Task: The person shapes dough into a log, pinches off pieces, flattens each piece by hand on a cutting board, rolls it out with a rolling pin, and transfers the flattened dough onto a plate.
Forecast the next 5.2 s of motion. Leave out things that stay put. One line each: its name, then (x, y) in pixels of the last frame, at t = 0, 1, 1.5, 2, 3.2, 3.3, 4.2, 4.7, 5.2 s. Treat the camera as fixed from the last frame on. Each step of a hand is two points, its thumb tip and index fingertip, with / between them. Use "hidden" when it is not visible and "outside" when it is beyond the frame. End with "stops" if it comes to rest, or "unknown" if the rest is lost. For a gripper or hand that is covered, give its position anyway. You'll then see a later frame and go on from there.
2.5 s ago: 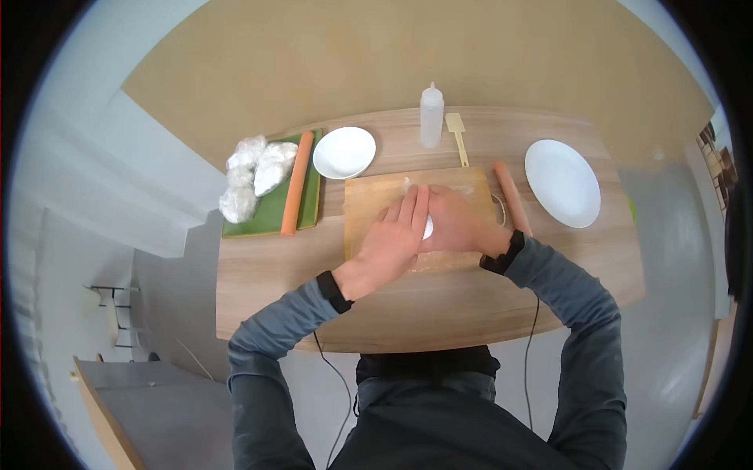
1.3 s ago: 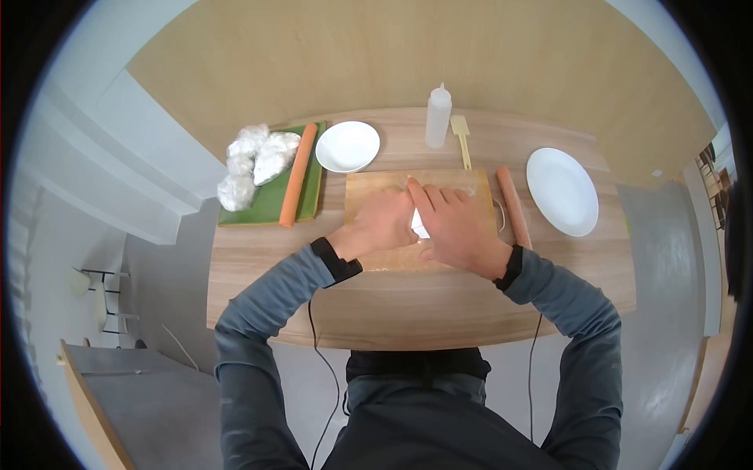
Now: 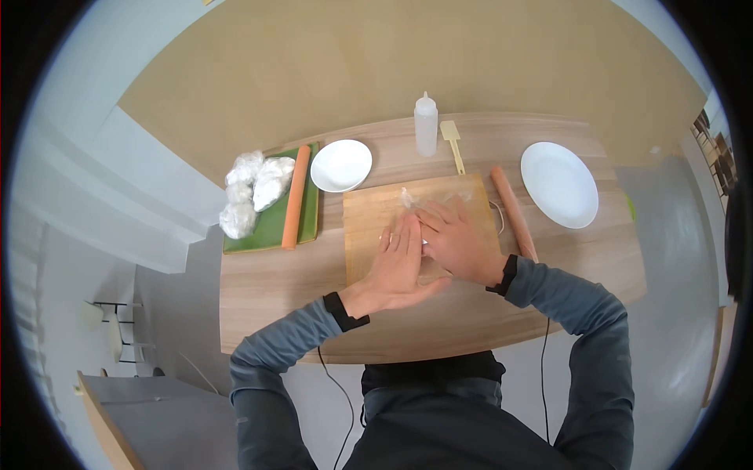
white dough log: (416, 240) (421, 242) (423, 243) (426, 245) (424, 243) (425, 235) (426, 231) (427, 219) (426, 232)
left hand: (439, 282)/(416, 217) (453, 249)/(414, 198) (449, 303)/(418, 226) (452, 311)/(419, 230) unknown
right hand: (427, 247)/(419, 217) (426, 245)/(423, 200) (430, 279)/(429, 228) (434, 278)/(432, 235) (433, 288)/(430, 227) (424, 251)/(425, 200) (423, 243)/(426, 192) (427, 237)/(435, 182) (437, 259)/(435, 213)

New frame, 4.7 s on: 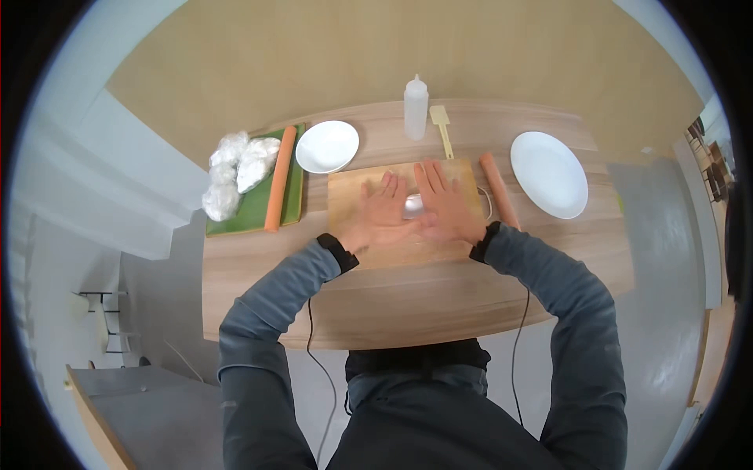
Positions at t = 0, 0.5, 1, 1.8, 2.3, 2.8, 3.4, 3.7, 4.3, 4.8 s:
white dough log: (413, 204) (411, 218) (390, 195) (386, 201) (391, 213) (415, 197) (402, 218) (397, 210) (394, 219) (384, 208)
left hand: (435, 227)/(401, 177) (419, 249)/(396, 188) (332, 166)/(385, 165) (386, 181)/(371, 146) (372, 180)/(381, 191) (360, 175)/(392, 185) (410, 201)/(432, 205) (369, 173)/(423, 187) (391, 192)/(415, 175) (376, 183)/(390, 189)
right hand: (412, 222)/(422, 167) (422, 245)/(421, 198) (414, 222)/(416, 193) (405, 230)/(402, 204) (407, 236)/(406, 194) (407, 241)/(417, 171) (387, 231)/(392, 195) (386, 224)/(390, 194) (388, 228)/(394, 203) (388, 230)/(388, 187)

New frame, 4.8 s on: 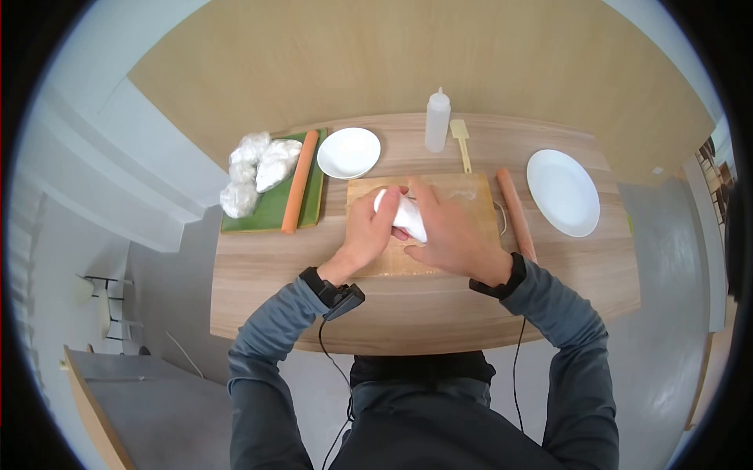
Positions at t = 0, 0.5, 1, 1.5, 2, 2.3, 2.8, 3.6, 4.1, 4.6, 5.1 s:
white dough log: (406, 216) (419, 241) (416, 229) (417, 240) (418, 237) (420, 242) (422, 251) (418, 238) (427, 236) (424, 221) (426, 230)
left hand: (400, 190)/(412, 198) (425, 254)/(404, 205) (438, 242)/(410, 190) (443, 286)/(416, 216) (442, 279)/(418, 208) (444, 247)/(413, 190) (444, 311)/(422, 235) (439, 261)/(415, 203) (410, 251)/(415, 214) (425, 229)/(408, 183) (442, 258)/(419, 204)
right hand: (409, 237)/(411, 195) (425, 263)/(425, 224) (412, 252)/(417, 196) (421, 267)/(424, 219) (418, 261)/(425, 211) (416, 239)/(420, 190) (427, 292)/(435, 236) (422, 251)/(424, 204) (448, 252)/(440, 214) (425, 235)/(438, 183) (425, 248)/(430, 202)

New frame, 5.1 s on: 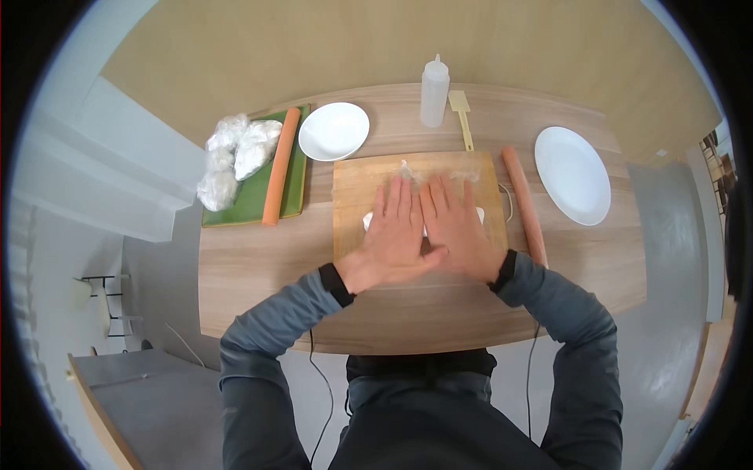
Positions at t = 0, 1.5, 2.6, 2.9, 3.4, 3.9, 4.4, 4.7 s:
left hand: (442, 254)/(415, 191) (436, 279)/(423, 200) (355, 198)/(361, 165) (332, 181)/(352, 164) (367, 183)/(373, 162) (469, 234)/(464, 198) (461, 234)/(453, 205) (475, 232)/(469, 200)
right hand: (422, 241)/(427, 189) (427, 260)/(434, 195) (391, 241)/(383, 214) (388, 238)/(383, 212) (393, 233)/(390, 206) (498, 184)/(493, 164) (482, 191)/(480, 163) (494, 179)/(488, 155)

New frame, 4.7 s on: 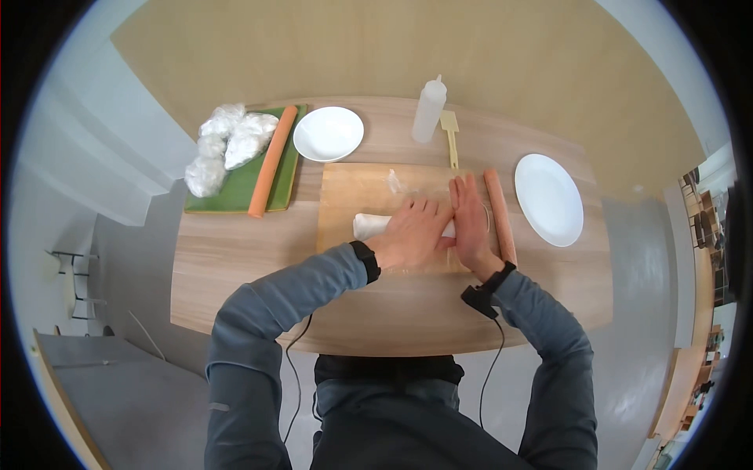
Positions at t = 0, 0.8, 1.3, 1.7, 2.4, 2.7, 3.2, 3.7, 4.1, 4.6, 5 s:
white dough log: (405, 228) (406, 221) (408, 236) (404, 247) (405, 256) (407, 231) (409, 236) (402, 240) (402, 231) (405, 231) (414, 230)
left hand: (454, 244)/(451, 213) (403, 235)/(390, 182) (398, 280)/(398, 212) (413, 294)/(404, 233) (415, 340)/(407, 253) (428, 270)/(405, 195) (418, 284)/(407, 208) (335, 237)/(340, 182) (327, 209)/(341, 181) (342, 219)/(347, 181) (414, 232)/(411, 188)
right hand: (477, 196)/(472, 174) (403, 235)/(424, 184) (409, 273)/(423, 210) (412, 288)/(421, 233) (400, 319)/(417, 250) (400, 252)/(417, 193) (404, 268)/(418, 208) (402, 264)/(415, 209) (369, 244)/(363, 221) (363, 243)/(358, 215) (473, 188)/(464, 167)

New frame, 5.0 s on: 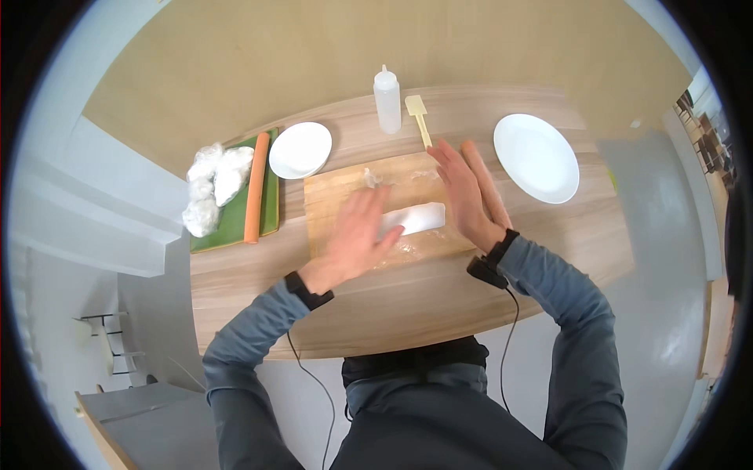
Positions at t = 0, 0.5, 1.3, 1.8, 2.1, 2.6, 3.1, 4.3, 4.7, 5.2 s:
white dough log: (397, 222) (389, 225) (384, 220) (386, 221) (386, 218) (386, 207) (388, 224) (378, 219) (378, 226) (383, 216)
left hand: (397, 224)/(384, 182) (435, 232)/(426, 208) (389, 241)/(368, 191) (413, 259)/(381, 196) (414, 249)/(380, 185) (408, 237)/(376, 176) (394, 254)/(378, 198) (419, 241)/(416, 222) (419, 247)/(409, 231) (420, 240)/(412, 229)
right hand: (446, 166)/(436, 146) (440, 194)/(445, 165) (397, 243)/(393, 190) (396, 244)/(392, 194) (395, 241)/(390, 183) (392, 227)/(388, 168) (430, 207)/(430, 158) (420, 229)/(427, 211) (419, 253)/(420, 247) (432, 237)/(436, 230)

